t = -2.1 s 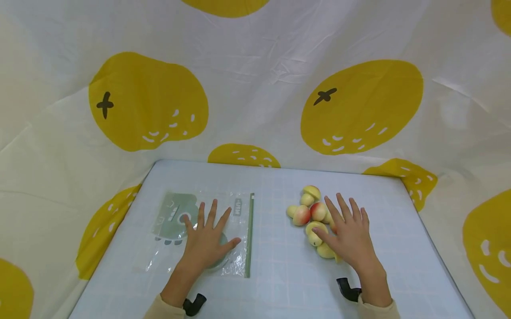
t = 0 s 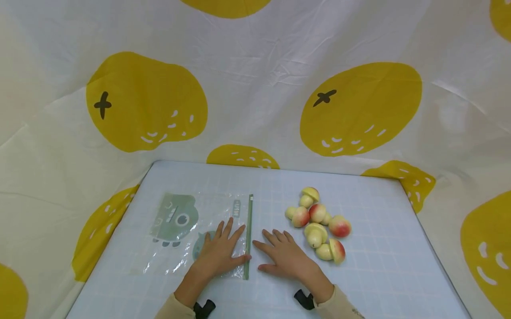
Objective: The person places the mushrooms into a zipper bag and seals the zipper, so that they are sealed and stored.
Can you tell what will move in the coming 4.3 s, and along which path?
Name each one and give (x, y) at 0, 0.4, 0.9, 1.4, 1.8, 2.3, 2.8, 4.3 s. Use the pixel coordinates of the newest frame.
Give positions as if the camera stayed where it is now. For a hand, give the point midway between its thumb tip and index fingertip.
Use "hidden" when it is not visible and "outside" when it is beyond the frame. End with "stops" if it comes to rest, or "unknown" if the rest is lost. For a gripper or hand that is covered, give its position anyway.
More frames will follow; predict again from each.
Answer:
left hand: (246, 243) (248, 246) (248, 249) (238, 247) (235, 244) (234, 244) (236, 245) (239, 248)
right hand: (255, 257) (252, 260) (251, 261) (251, 261) (251, 261) (252, 260) (251, 260) (276, 235)

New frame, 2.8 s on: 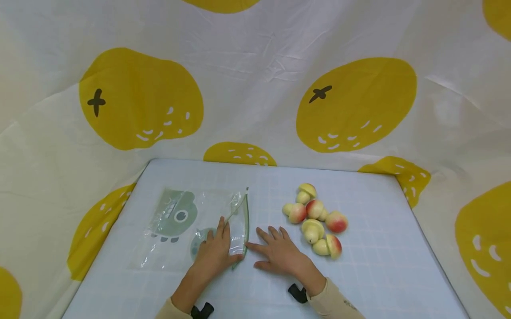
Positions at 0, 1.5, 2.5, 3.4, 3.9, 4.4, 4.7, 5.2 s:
right hand: (249, 257) (273, 232) (335, 207) (340, 219) (339, 221) (337, 222) (337, 222) (342, 220)

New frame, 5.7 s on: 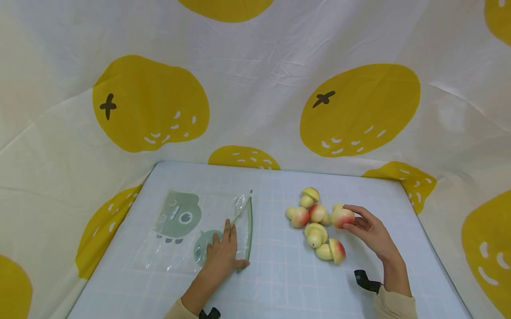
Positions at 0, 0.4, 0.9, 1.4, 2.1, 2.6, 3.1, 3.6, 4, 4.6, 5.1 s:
yellow toy mushroom with red-tipped cap: (342, 216) (329, 214) (303, 212) (278, 213) (255, 218) (248, 220) (244, 217) (234, 212) (228, 211) (219, 206) (211, 204)
right hand: (346, 219) (332, 217) (306, 215) (280, 215) (255, 221) (249, 218) (249, 217) (245, 216) (242, 214) (233, 215) (226, 211)

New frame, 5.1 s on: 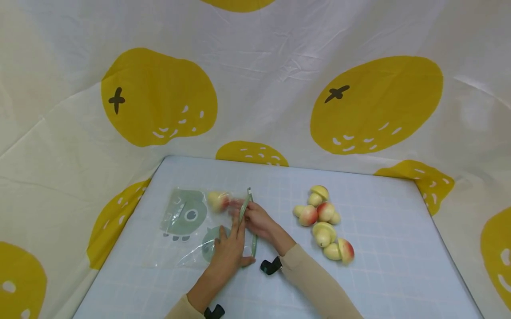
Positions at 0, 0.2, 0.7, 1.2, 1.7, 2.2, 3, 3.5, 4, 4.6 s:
right hand: (233, 208) (235, 208) (254, 211) (279, 211) (317, 210) (353, 218) (351, 245) (349, 251) (345, 250) (346, 247)

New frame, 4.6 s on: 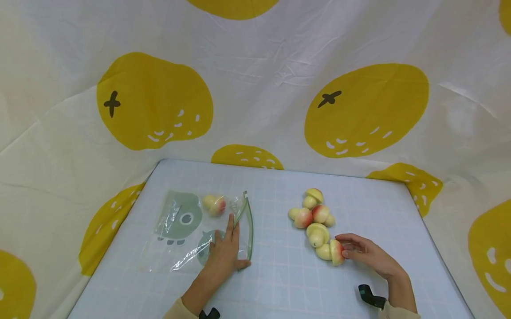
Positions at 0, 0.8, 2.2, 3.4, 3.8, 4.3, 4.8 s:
yellow toy mushroom with red-tipped cap: (331, 253) (330, 252) (319, 234) (257, 215) (250, 219) (244, 216) (229, 210)
right hand: (340, 248) (336, 251) (326, 233) (259, 214) (249, 218) (241, 216) (240, 214)

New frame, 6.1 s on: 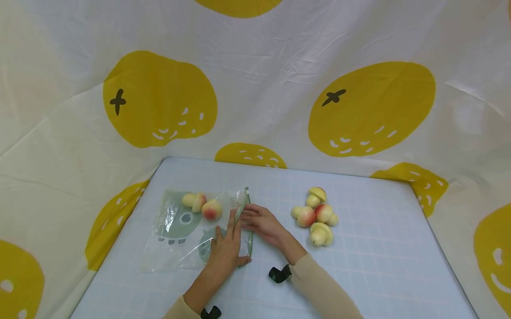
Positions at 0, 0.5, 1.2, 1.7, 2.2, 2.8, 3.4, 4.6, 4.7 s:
right hand: (241, 214) (259, 212) (288, 211) (318, 214) (336, 221) (329, 229) stops

